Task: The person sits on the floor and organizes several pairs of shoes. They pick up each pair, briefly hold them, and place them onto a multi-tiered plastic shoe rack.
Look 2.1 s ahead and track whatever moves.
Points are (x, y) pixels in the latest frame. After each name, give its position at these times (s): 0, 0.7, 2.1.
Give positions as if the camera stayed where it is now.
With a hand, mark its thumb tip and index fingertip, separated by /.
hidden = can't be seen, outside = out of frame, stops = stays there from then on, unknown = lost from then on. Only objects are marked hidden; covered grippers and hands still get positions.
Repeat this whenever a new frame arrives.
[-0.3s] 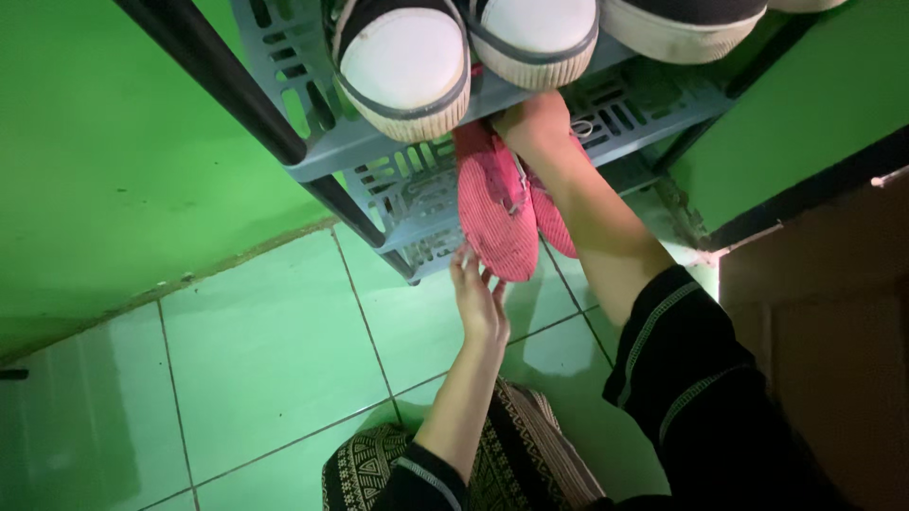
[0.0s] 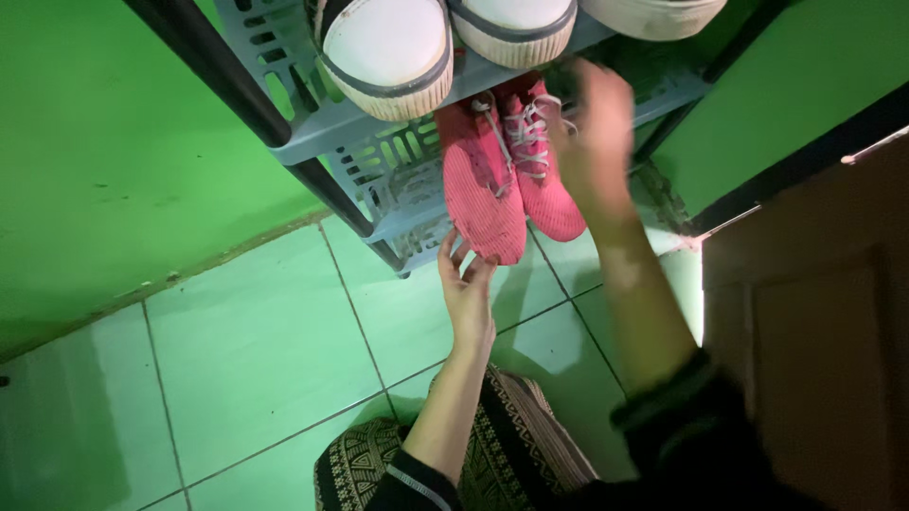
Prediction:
pink sneaker: (483, 185) (548, 150) (630, 106)
pink sneaker: (541, 165) (613, 141) (694, 74)
left hand: (491, 259)/(454, 231) (545, 213)/(510, 182) (629, 148)/(592, 120)
right hand: (555, 119)/(581, 75) (629, 201)/(634, 191) (718, 99)/(726, 92)

